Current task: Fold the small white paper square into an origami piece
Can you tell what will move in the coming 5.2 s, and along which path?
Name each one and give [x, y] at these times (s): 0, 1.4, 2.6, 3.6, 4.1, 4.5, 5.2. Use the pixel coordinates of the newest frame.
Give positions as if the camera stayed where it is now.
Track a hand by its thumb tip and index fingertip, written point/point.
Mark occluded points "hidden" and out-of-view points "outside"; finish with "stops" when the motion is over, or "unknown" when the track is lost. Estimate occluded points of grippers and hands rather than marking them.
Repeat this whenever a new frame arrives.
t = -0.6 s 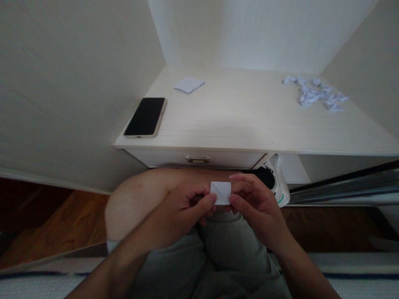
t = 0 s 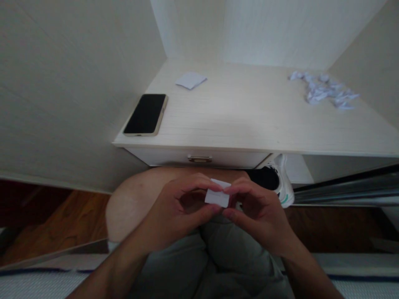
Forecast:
small folded white origami paper: [218, 194] [223, 199] [232, 186] [222, 188] [231, 195] stops
left hand: [223, 209]/[227, 193] [225, 216]/[224, 197] [220, 199]/[232, 190] [227, 202]/[226, 198] [227, 209]/[237, 200] [218, 217]/[235, 215] [217, 209]/[229, 211]
right hand: [223, 213]/[224, 196] [224, 218]/[229, 202] [235, 201]/[233, 191] [232, 200]/[235, 187] [227, 194]/[229, 183] [235, 209]/[249, 203] [241, 210]/[239, 208]

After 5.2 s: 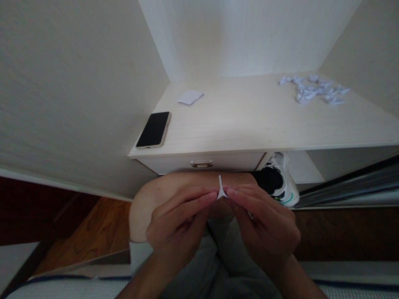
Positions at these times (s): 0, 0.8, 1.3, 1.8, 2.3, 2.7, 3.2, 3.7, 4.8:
small folded white origami paper: [221, 189] [229, 181] [237, 188] [242, 201] [241, 196] [240, 190] [243, 189] [241, 190] [247, 201]
left hand: [212, 202]/[220, 200] [226, 187]/[231, 186] [231, 203]/[242, 203] [237, 220]/[246, 216] [237, 198]/[243, 196] [237, 189]/[238, 187] [245, 192]/[243, 185] [243, 187]/[237, 183] [245, 203]/[241, 197]
right hand: [232, 201]/[222, 193] [232, 186]/[230, 187] [244, 202]/[239, 198] [247, 209]/[247, 214] [243, 194]/[243, 193] [244, 190]/[245, 183] [245, 191]/[245, 185] [244, 186]/[245, 185] [252, 196]/[251, 194]

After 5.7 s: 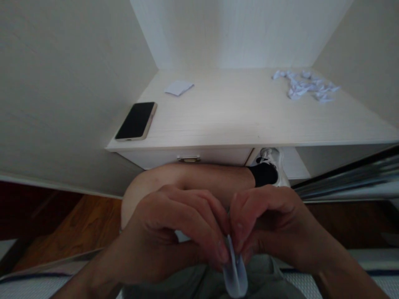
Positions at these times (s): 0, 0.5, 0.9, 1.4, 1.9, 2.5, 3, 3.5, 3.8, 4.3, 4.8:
small folded white origami paper: [234, 270] [242, 284] [247, 288] [227, 214] [224, 206] [218, 196] [216, 196] [218, 193] [216, 191] [214, 187] [214, 182]
right hand: [231, 258]/[238, 249] [233, 280]/[242, 243] [225, 265]/[235, 244] [230, 217]/[230, 199] [227, 207]/[228, 203] [218, 203]/[223, 200] [220, 195]/[224, 198] [215, 201]/[224, 194] [216, 196]/[221, 192] [214, 192]/[220, 186] [218, 181]/[223, 180]

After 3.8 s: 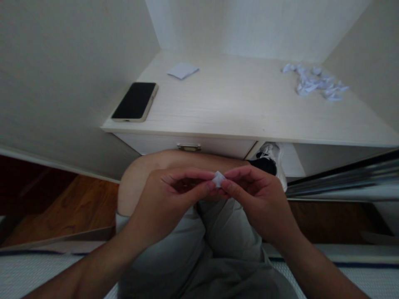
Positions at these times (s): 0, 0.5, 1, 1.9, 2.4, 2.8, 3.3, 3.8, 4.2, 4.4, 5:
small folded white origami paper: [218, 179] [216, 175] [216, 170] [215, 174] [218, 169] [219, 166] [219, 167] [220, 176] [217, 184] [219, 189] [215, 213]
left hand: [218, 186]/[219, 178] [218, 183]/[218, 174] [216, 181]/[210, 174] [206, 181]/[207, 188] [216, 175]/[210, 168] [223, 172]/[215, 160] [226, 170]/[215, 154] [220, 180]/[214, 172] [218, 187]/[213, 180] [214, 193]/[213, 189] [204, 209]/[201, 205]
right hand: [218, 184]/[223, 180] [216, 179]/[222, 175] [221, 169]/[226, 169] [221, 174]/[224, 171] [221, 170]/[226, 168] [224, 168]/[230, 165] [224, 171]/[226, 168] [225, 182]/[220, 176] [226, 187]/[219, 179] [230, 193]/[224, 192] [230, 212]/[222, 218]

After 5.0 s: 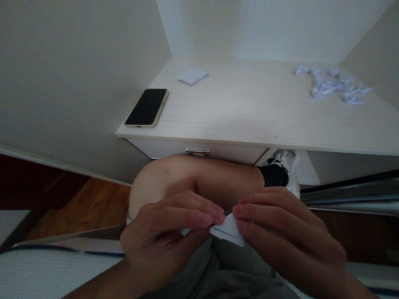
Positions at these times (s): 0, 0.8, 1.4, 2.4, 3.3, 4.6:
small folded white origami paper: [228, 230] [236, 220] [225, 202] [218, 192] outside [228, 228]
left hand: [216, 225]/[215, 224] [226, 222]/[225, 217] [221, 200]/[216, 188] [218, 195]/[204, 185] outside [231, 238]/[223, 238]
right hand: [243, 229]/[236, 237] [230, 222]/[232, 217] [217, 211]/[217, 223] [217, 205]/[220, 223] outside [223, 245]/[234, 235]

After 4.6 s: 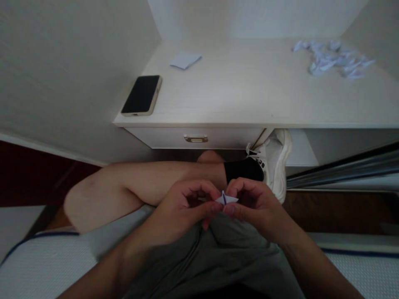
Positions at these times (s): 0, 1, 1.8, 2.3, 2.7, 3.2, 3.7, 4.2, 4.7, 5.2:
small folded white origami paper: [226, 199] [214, 175] [220, 139] [221, 77] [215, 64] [222, 68] [225, 75] [222, 76] [221, 73] [222, 78]
left hand: [229, 208]/[222, 209] [213, 175]/[212, 170] [220, 144]/[226, 138] [224, 73]/[221, 81] [216, 54]/[217, 65] [223, 62]/[218, 71] [227, 70]/[220, 77] [225, 62]/[222, 75] [223, 58]/[222, 71] [226, 66]/[221, 76]
right hand: [222, 213]/[232, 205] [213, 174]/[210, 172] [220, 128]/[220, 132] [221, 78]/[225, 80] [215, 57]/[221, 69] [220, 56]/[224, 67] [219, 60]/[222, 76] [218, 57]/[221, 75] [218, 53]/[220, 70] [219, 64]/[221, 76]

